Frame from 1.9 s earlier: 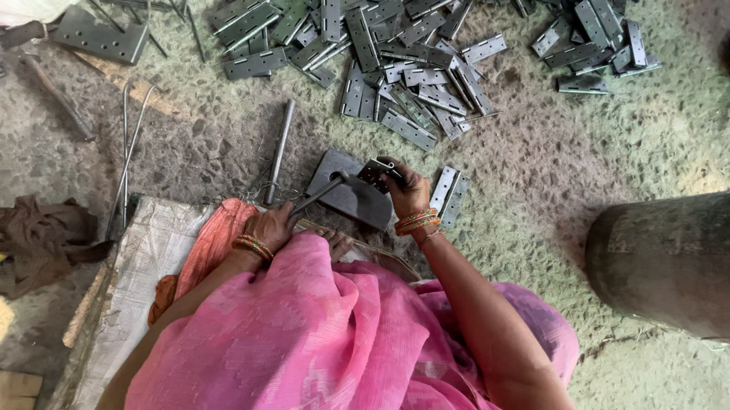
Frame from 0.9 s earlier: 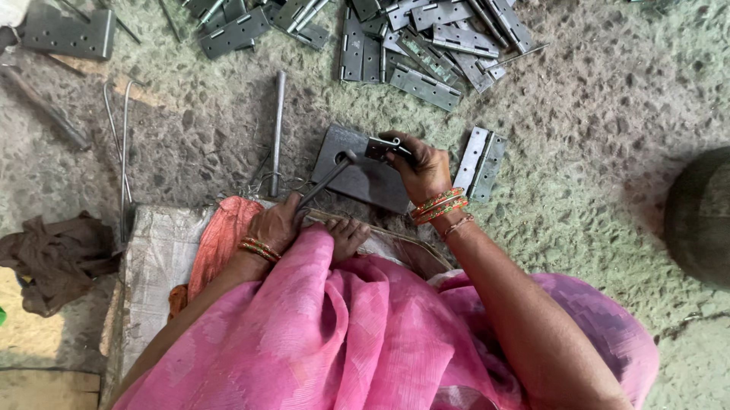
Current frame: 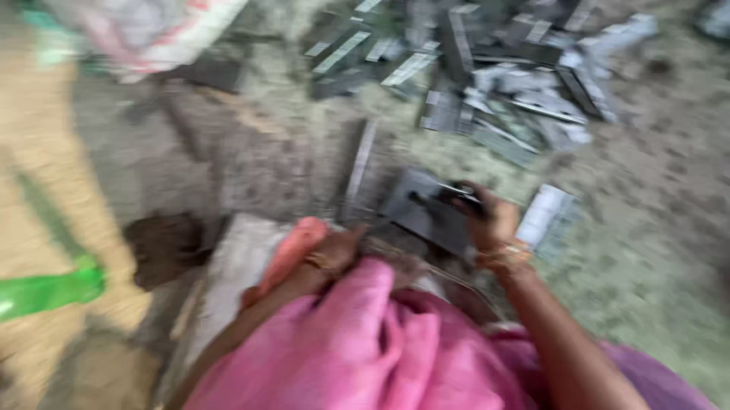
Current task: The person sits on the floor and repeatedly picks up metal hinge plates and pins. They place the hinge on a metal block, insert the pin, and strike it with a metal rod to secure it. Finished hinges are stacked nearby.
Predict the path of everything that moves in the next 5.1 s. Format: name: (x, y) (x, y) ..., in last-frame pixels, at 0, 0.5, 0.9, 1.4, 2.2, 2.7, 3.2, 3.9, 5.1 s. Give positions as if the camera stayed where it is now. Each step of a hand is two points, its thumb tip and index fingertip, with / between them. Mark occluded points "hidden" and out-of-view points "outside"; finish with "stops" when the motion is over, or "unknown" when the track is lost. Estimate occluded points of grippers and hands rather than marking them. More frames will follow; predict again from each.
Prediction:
metal striking rod with head: (388, 213) (389, 198) (373, 205) (390, 210) (373, 204) (176, 74) (407, 134) (391, 99) (417, 177)
metal hinge: (460, 198) (452, 172) (437, 184) (454, 190) (434, 181) (428, 180) (429, 182) (431, 183) (435, 191)
left hand: (351, 236)/(352, 229) (346, 219)/(348, 215) (346, 230)/(343, 223) (359, 233)/(360, 226) (350, 227)/(346, 221) (262, 157)/(268, 127) (380, 172)/(375, 163) (364, 156)/(359, 137) (392, 203)/(389, 187)
right hand: (453, 197)/(455, 180) (451, 176)/(448, 156) (440, 187)/(438, 169) (458, 190)/(455, 173) (435, 185)/(433, 169) (430, 184)/(429, 166) (432, 185)/(431, 167) (434, 185)/(435, 173) (439, 186)/(442, 171)

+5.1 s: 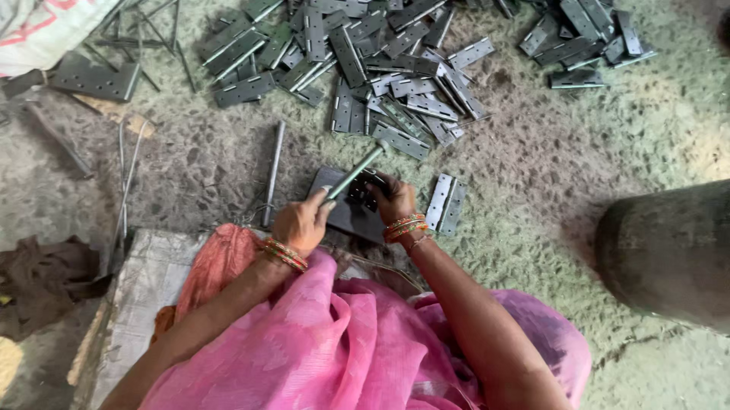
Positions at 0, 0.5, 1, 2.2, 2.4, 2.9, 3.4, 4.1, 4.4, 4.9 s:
metal striking rod with head: (354, 174) (256, 168) (232, 184) hidden hidden hidden hidden (251, 163) (251, 163) (259, 162)
metal hinge: (367, 189) (443, 203) (437, 203) (449, 188) stops
metal hinge: (401, 141) (401, 141) (401, 141) (387, 140) (392, 140) (407, 151) (422, 161) (378, 189) (402, 185) (388, 187)
left hand: (333, 199)/(328, 186) (243, 190)/(239, 189) (274, 171)/(279, 158) (361, 147)/(364, 126) (392, 138)/(393, 118) unknown
right hand: (370, 185)/(371, 172) (452, 189)/(456, 180) (451, 187)/(453, 173) (407, 189)/(408, 175) (408, 194)/(405, 182) unknown

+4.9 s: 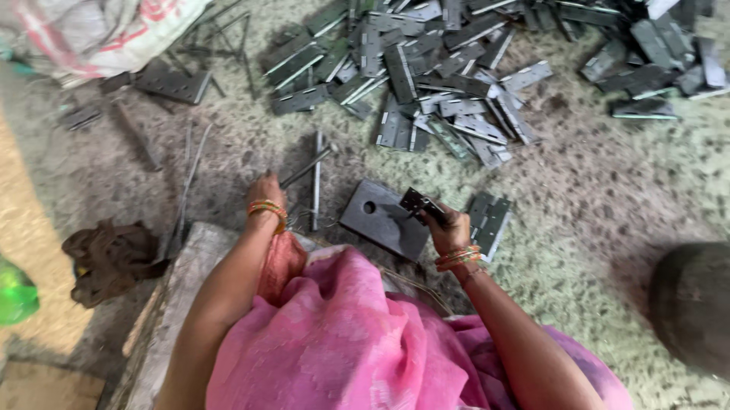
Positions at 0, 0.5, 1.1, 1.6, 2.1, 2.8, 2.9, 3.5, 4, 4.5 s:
metal striking rod with head: (302, 171) (347, 132) (412, 197) (419, 182) (391, 149) (293, 162) (285, 163) (280, 168) stops
metal hinge: (424, 207) (415, 202) (419, 208) (411, 206) (407, 206) (477, 227) (471, 218) stops
metal hinge: (390, 123) (390, 123) (390, 123) (390, 123) (390, 123) (390, 123) (390, 123) (386, 113) (380, 121) (361, 149)
left hand: (284, 190)/(275, 178) (319, 150)/(311, 151) (385, 212)/(382, 206) (377, 215)/(380, 192) (356, 194)/(357, 170) (277, 181)/(273, 181) (265, 185)/(258, 182) (377, 137)/(368, 118) (367, 149)/(350, 127) (346, 159)/(347, 155)
right hand: (425, 215)/(426, 207) (413, 208)/(415, 190) (414, 208)/(414, 202) (407, 210)/(406, 195) (406, 211)/(406, 194) (490, 219)/(505, 216) (494, 208)/(514, 200) (424, 202)/(426, 190) (420, 201)/(421, 190) (414, 213)/(416, 203)

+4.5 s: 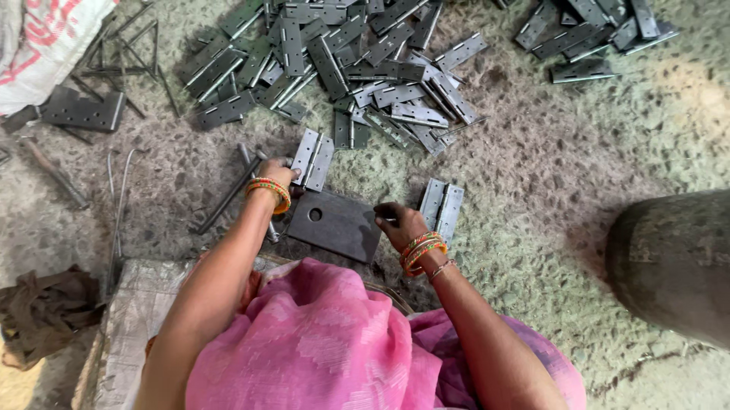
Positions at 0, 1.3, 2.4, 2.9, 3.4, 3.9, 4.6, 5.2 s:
metal striking rod with head: (230, 196) (230, 196) (240, 193) (240, 166) (292, 181) (156, 96) (206, 180) (218, 197)
metal hinge: (311, 159) (339, 209) (371, 216) (358, 210) (354, 215) (358, 216) (439, 211) (433, 206)
left hand: (301, 170)/(302, 165) (341, 210)/(342, 201) (261, 191)/(256, 188) (233, 184)/(228, 189) (276, 236)/(272, 212) (203, 198)/(179, 173) (210, 201)/(208, 203) (327, 147)/(312, 133)
right hand: (378, 218)/(379, 207) (441, 186)/(428, 157) (374, 211)/(372, 206) (358, 213)/(356, 196) (355, 215)/(353, 197) (357, 213)/(352, 195) (435, 200)/(448, 201) (461, 164)/(465, 153)

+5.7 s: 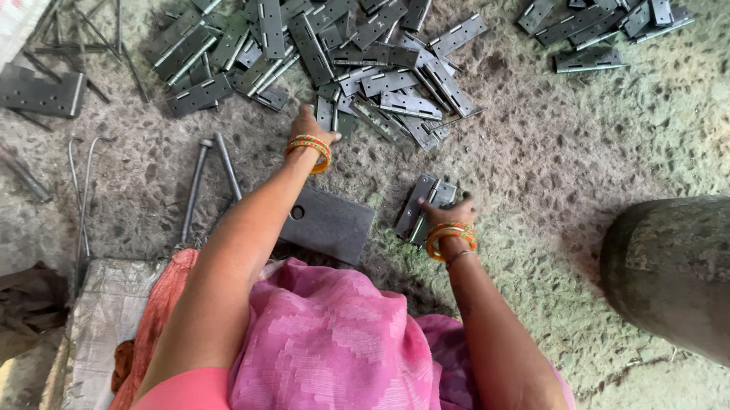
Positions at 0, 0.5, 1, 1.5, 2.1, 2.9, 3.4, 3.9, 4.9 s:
metal striking rod with head: (195, 191) (195, 191) (195, 191) (195, 191) (195, 191) (195, 191) (200, 174) (203, 169) (48, 111)
metal hinge: (334, 116) (301, 158) (301, 187) (297, 188) (289, 177) (336, 256) (355, 213) (365, 222) (360, 223)
stack of metal hinges: (424, 208) (432, 214) (439, 213) (604, 225) outside hidden hidden hidden hidden
left hand: (340, 138)/(308, 114) (290, 172)/(287, 165) (290, 194)/(295, 191) (290, 188)/(294, 185) (275, 180)/(278, 176) (332, 237)/(338, 230) (192, 220)/(176, 208) (205, 196)/(191, 193) (124, 217)/(145, 211)
right hand: (419, 203)/(474, 197) (414, 218)/(456, 214) (423, 216)/(448, 207) (596, 224)/(601, 217) outside (349, 236)/(344, 221) (364, 203)/(368, 194) (362, 212)/(358, 194) (358, 218)/(353, 202)

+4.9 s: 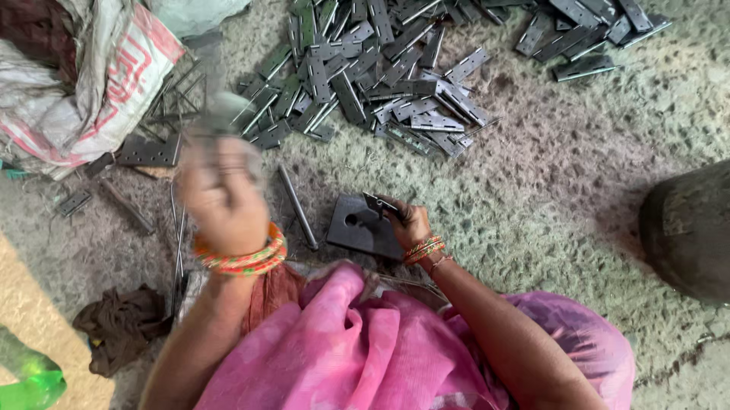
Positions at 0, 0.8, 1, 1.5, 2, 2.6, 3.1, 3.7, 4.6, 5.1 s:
metal striking rod with head: (211, 97) (159, 172) (365, 205) (309, 149) (325, 205) (252, 211) (255, 218) stops
metal hinge: (386, 207) (381, 212) (385, 213) (380, 206) (392, 219) (453, 223) (454, 204) stops
metal hinge: (409, 140) (409, 140) (409, 140) (409, 140) (409, 140) (409, 140) (409, 140) (410, 135) (398, 177) (390, 184)
left hand: (233, 168)/(242, 170) (281, 220)/(278, 201) (352, 232)/(347, 219) (309, 210)/(299, 191) (313, 228)/(310, 227) (244, 238)/(234, 235) (350, 168)/(371, 149) (387, 138)/(396, 134) (383, 176)/(384, 173) (365, 187)/(360, 165)
right hand: (386, 213)/(380, 199) (384, 213)/(379, 199) (383, 213)/(378, 198) (387, 213)/(384, 201) (401, 212)/(400, 206) (466, 211)/(468, 202) (459, 188)/(463, 162) (436, 196)/(436, 175) (423, 200)/(434, 194) (426, 188)/(420, 184)

